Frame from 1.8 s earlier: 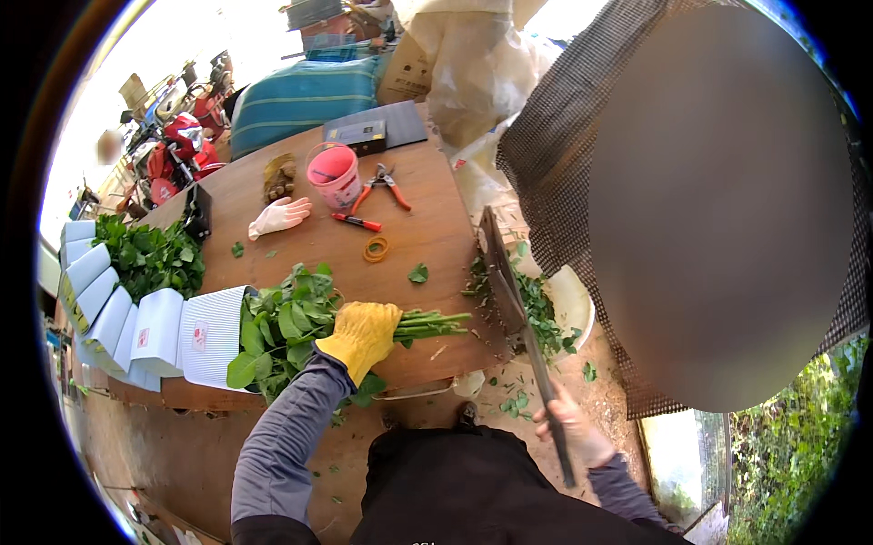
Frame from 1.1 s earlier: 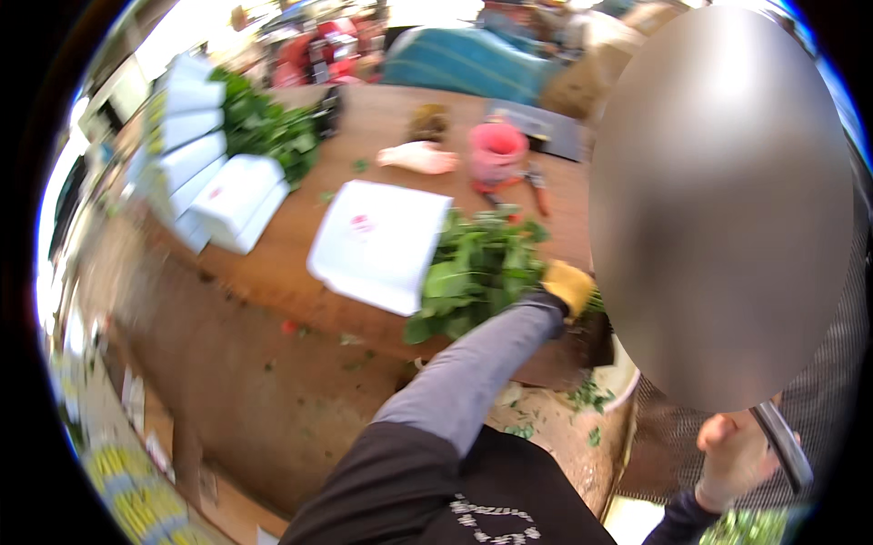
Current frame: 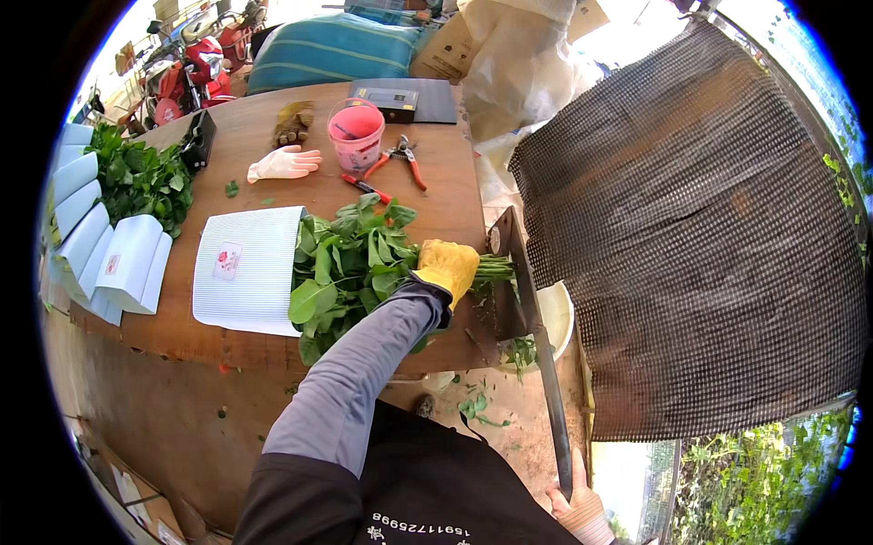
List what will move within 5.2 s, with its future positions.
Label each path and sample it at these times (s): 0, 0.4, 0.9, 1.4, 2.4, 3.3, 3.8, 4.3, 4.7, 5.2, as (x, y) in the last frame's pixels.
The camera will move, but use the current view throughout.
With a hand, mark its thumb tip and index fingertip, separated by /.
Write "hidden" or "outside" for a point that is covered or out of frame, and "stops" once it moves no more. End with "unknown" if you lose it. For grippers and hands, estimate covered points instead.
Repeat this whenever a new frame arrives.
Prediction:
rose bouquet in white wrapper: (327, 272) (326, 274) (255, 299) (278, 313) (260, 305) (261, 307) (237, 285) (250, 279) (220, 286) (225, 262)
long metal cutter lever: (543, 347) (514, 335) (511, 327) stops
tan rubber band: hidden hidden hidden (393, 231) (434, 260) (379, 294) (395, 273) (364, 282) (386, 236) (357, 282)
left hand: (462, 265)/(459, 268) (452, 273)/(450, 276) (375, 300)/(372, 302) (394, 305)/(391, 309) (379, 302)/(376, 307) (386, 305)/(381, 307) (373, 292)/(367, 291) (366, 269)/(364, 270) (348, 309)/(347, 311) (350, 252)/(347, 247)
right hand: (552, 485)/(576, 454) (500, 444)/(500, 461) (406, 263)/(407, 255) (395, 230)/(401, 230) (432, 256)/(431, 263) (373, 292)/(376, 299) (399, 253)/(395, 259) (323, 340)/(366, 356) (391, 139)/(398, 165) (353, 313)/(353, 333)

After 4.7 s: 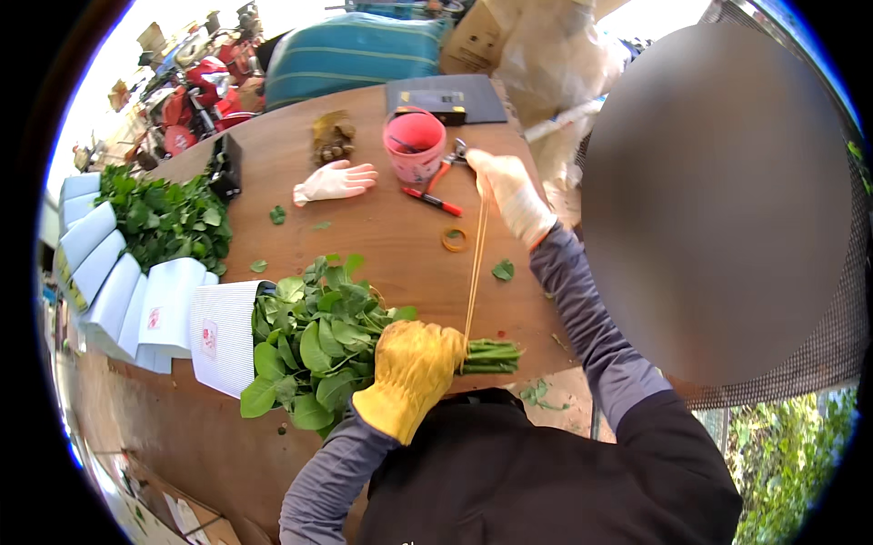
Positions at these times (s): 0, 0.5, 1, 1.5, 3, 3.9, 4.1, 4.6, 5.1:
rose bouquet in white wrapper: (300, 343) (308, 307) (332, 333) stops
red and black marker: (432, 200) (432, 200) (432, 200) (432, 200) (425, 203) (278, 264) (245, 295) (250, 298) (251, 304)
tan rubber band: (476, 266) (450, 315) (495, 353) (496, 365) (482, 337) hidden hidden hidden hidden
left hand: (447, 345)/(448, 347) (427, 278)/(422, 272) (458, 350)/(457, 353) (459, 361)/(458, 358) (466, 355)/(473, 322) (460, 371)/(462, 340) (462, 378)/(462, 338) (454, 371)/(459, 329) (452, 372)/(459, 332)
right hand: (467, 161)/(478, 188) (453, 348)/(452, 365) (517, 295)/(521, 334) (514, 306)/(523, 340) (452, 224)/(450, 215) (302, 280)/(300, 258) (266, 287)/(260, 281) (264, 297)/(257, 287) (268, 300)/(261, 294)

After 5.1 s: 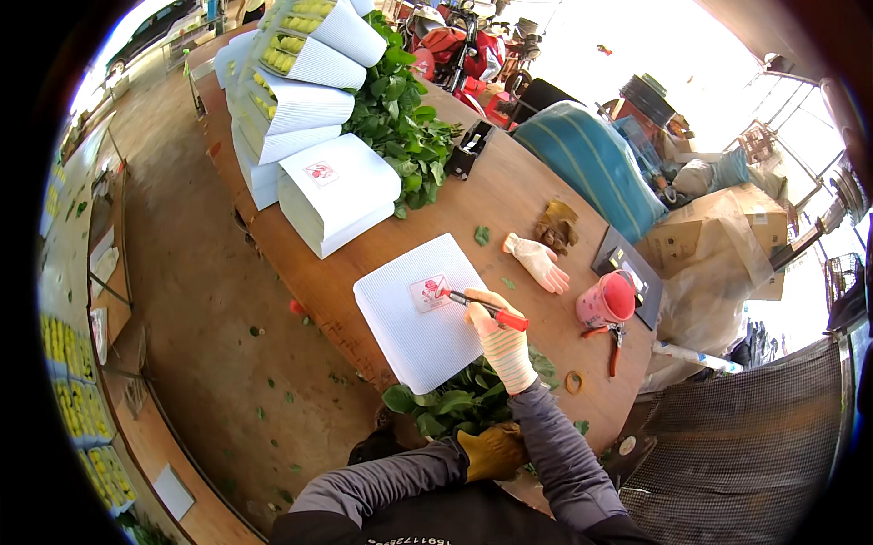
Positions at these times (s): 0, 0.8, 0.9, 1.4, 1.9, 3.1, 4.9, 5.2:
rose bouquet in white wrapper: (457, 368) (470, 363) (490, 352) (539, 275) (403, 121) (396, 137) stops
red and black marker: (484, 308) (589, 400) stops
tan rubber band: hidden (568, 460) (624, 433) (666, 57) hidden hidden hidden hidden
left hand: (515, 466)/(545, 447) (520, 438)/(552, 421) (561, 420)/(601, 393) (640, 165)/(609, 92) (267, 231)/(200, 140) outside (263, 515)/(257, 508) (275, 515)/(272, 504)
right hand: (478, 309)/(471, 296) (596, 412)/(611, 398) (607, 430)/(611, 419) (469, 372)/(483, 341) (390, 188)/(390, 191) (210, 497)/(188, 470) (284, 519)/(259, 494) (304, 528)/(281, 508)

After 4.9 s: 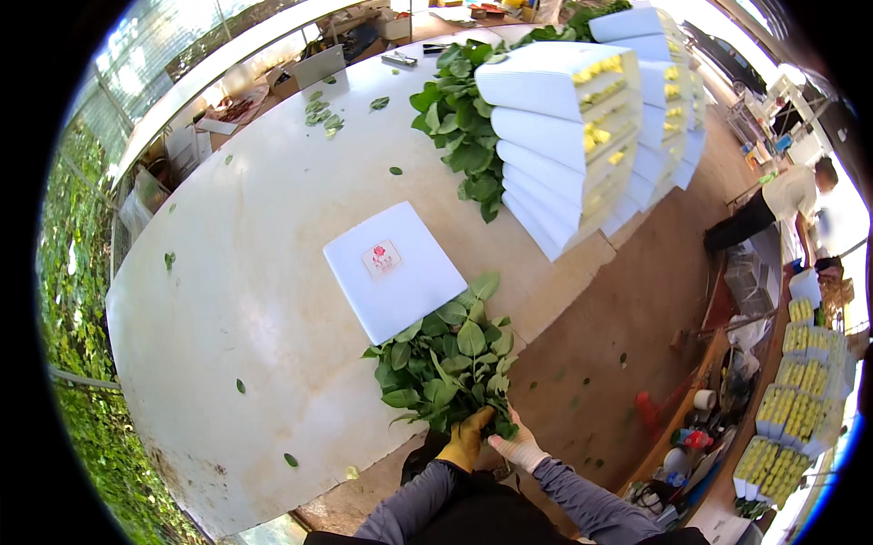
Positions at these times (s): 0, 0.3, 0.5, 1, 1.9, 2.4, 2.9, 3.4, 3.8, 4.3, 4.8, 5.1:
rose bouquet in white wrapper: (430, 334) (512, 427) (598, 510) outside outside outside outside hidden hidden outside outside outside
left hand: (488, 418)/(491, 406) (521, 457)/(527, 448) (552, 493)/(557, 497) outside outside outside outside outside outside outside outside outside
right hand: (485, 441)/(502, 404) (512, 489)/(525, 459) (529, 520)/(553, 495) outside outside outside outside unknown

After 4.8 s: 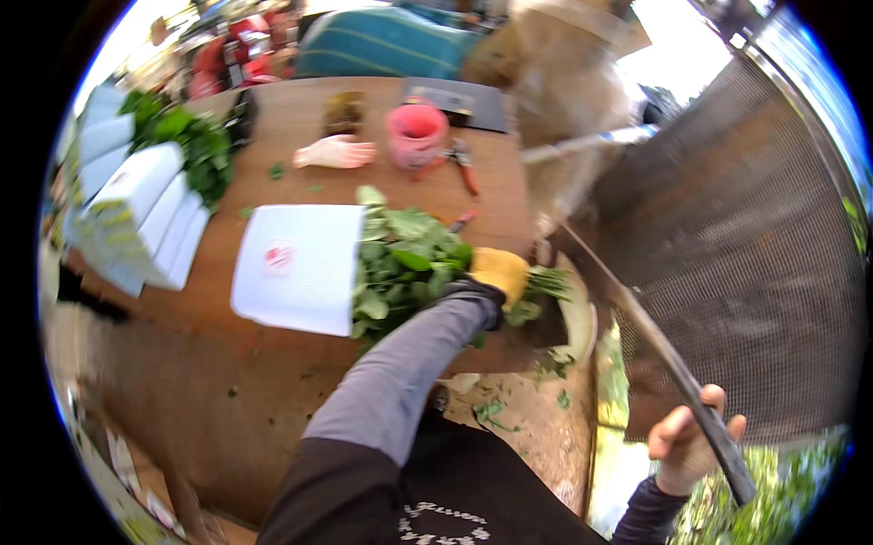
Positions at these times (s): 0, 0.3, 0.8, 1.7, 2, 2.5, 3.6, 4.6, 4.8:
rose bouquet in white wrapper: (385, 272) (393, 266) (386, 267) (335, 303) (338, 312) (332, 304) (340, 309) (323, 289) (322, 291)
long metal cutter lever: (644, 324) (589, 365) (544, 358) (557, 348) stops
tan rubber band: hidden hidden hidden hidden (446, 225) (452, 221) (436, 229) (470, 338) (460, 311)
left hand: (512, 278)/(510, 280) (512, 277)/(511, 278) (507, 276)/(505, 278) (456, 312)/(451, 317) (457, 316)/(452, 319) (452, 314)/(449, 319) (457, 315)/(452, 318) (439, 324)/(440, 312) (442, 322)/(440, 310)
right hand: (741, 420)/(703, 389) (589, 491)/(605, 447) (519, 450)/(518, 460) (453, 221)/(460, 220) (451, 217)/(455, 220) (462, 221)/(463, 226) (439, 222)/(444, 224) (468, 345)/(470, 345) (467, 306)/(462, 310)

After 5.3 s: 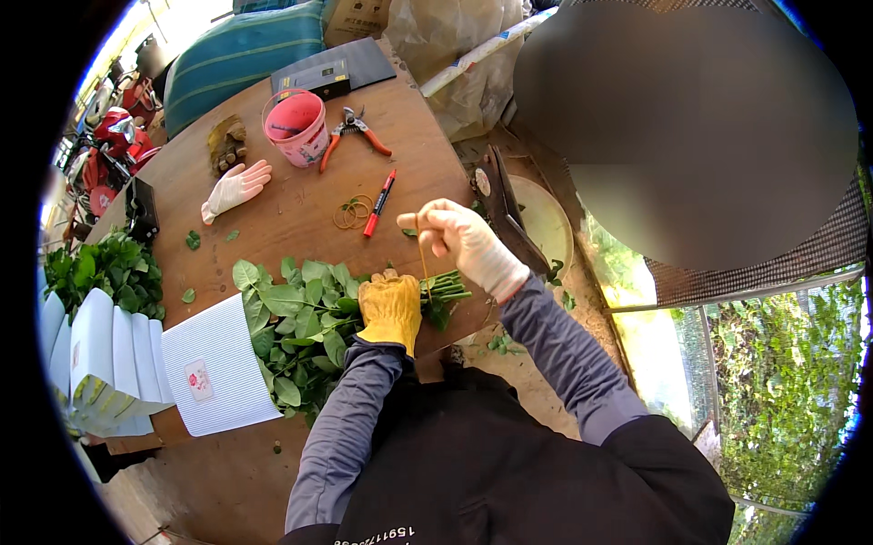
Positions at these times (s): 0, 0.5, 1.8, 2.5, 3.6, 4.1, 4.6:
rose bouquet in white wrapper: (289, 341) (266, 327) (277, 367) (291, 337) (295, 339) (293, 341) (304, 340)
tan rubber band: (421, 252) (406, 282) (403, 288) (471, 307) (449, 313) (449, 315) (447, 298)
left hand: (406, 301)/(403, 287) (400, 303)/(388, 274) (414, 379)/(414, 345) (416, 317)/(416, 300) (425, 328)/(424, 312) (428, 325)/(425, 314) (428, 301)/(427, 299)
right hand: (432, 213)/(425, 217) (422, 286)/(413, 295) (375, 197)/(389, 224) (520, 280)/(512, 295) (490, 248)/(457, 260) (482, 245)/(454, 287) (400, 206)/(387, 187)

